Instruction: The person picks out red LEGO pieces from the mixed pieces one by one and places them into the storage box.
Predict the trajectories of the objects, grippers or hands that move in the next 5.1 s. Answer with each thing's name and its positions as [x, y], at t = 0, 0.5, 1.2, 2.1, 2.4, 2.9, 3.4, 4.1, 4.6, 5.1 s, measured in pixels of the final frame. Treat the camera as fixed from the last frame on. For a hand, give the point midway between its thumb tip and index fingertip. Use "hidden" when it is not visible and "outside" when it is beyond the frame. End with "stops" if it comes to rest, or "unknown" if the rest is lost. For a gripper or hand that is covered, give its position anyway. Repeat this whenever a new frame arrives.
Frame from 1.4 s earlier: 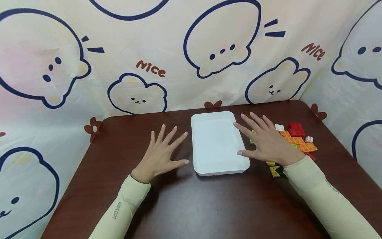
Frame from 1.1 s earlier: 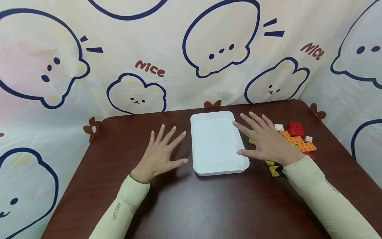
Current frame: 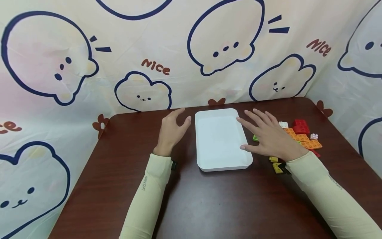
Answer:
left hand: [183, 113] [186, 109] [190, 118] [193, 125] stops

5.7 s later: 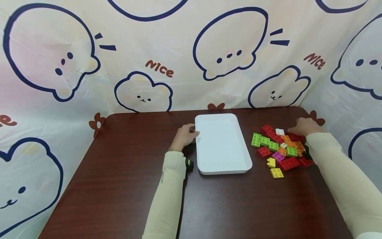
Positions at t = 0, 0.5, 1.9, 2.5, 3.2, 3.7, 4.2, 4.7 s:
red square LEGO brick: hidden hidden [266, 110] [243, 110] [215, 118] [205, 124] [204, 126] [203, 129]
right hand: [290, 129] [289, 129] [259, 112] [236, 113] [208, 121] [199, 125] [198, 127] [198, 130]

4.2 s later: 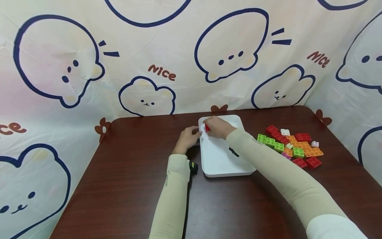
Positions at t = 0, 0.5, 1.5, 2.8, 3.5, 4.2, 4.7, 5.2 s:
right hand: [201, 129] [201, 132] [202, 129] [230, 112] [251, 113] [262, 120] [265, 127] [264, 130]

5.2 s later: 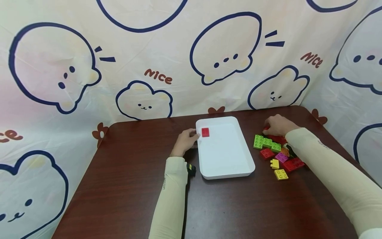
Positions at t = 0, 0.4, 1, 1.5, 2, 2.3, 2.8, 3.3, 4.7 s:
red square LEGO brick: [267, 128] [266, 128] [263, 123] [255, 119] [247, 119] [241, 119] [233, 120] [224, 121] [215, 128]
right hand: [261, 131] [260, 131] [257, 127] [248, 122] [239, 121] [234, 120] [226, 123] [217, 124] [208, 131]

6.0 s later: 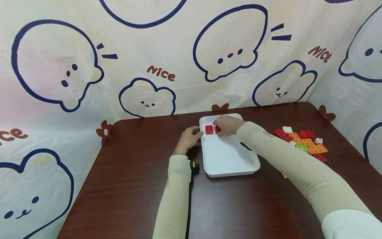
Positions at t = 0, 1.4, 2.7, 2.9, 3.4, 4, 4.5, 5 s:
long red LEGO brick: [284, 135] [284, 135] [284, 135] [284, 135] [284, 135] [283, 135] [282, 126] [269, 122]
right hand: [212, 131] [235, 115] [264, 123] [268, 127] [270, 132] [270, 135] [269, 127] [257, 123]

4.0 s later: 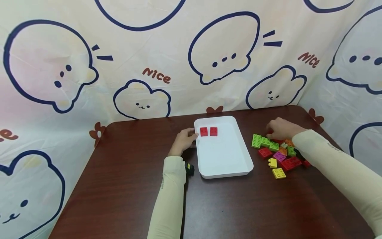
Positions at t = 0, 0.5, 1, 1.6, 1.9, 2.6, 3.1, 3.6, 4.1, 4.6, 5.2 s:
long red LEGO brick: [275, 137] [274, 128] [262, 124] [251, 124] [247, 124] [237, 126] [231, 127] [229, 128] [227, 128] [225, 129] [224, 131]
right hand: [263, 136] [261, 129] [251, 125] [239, 125] [235, 125] [225, 125] [220, 124] [218, 124] [217, 124] [215, 125] [215, 127]

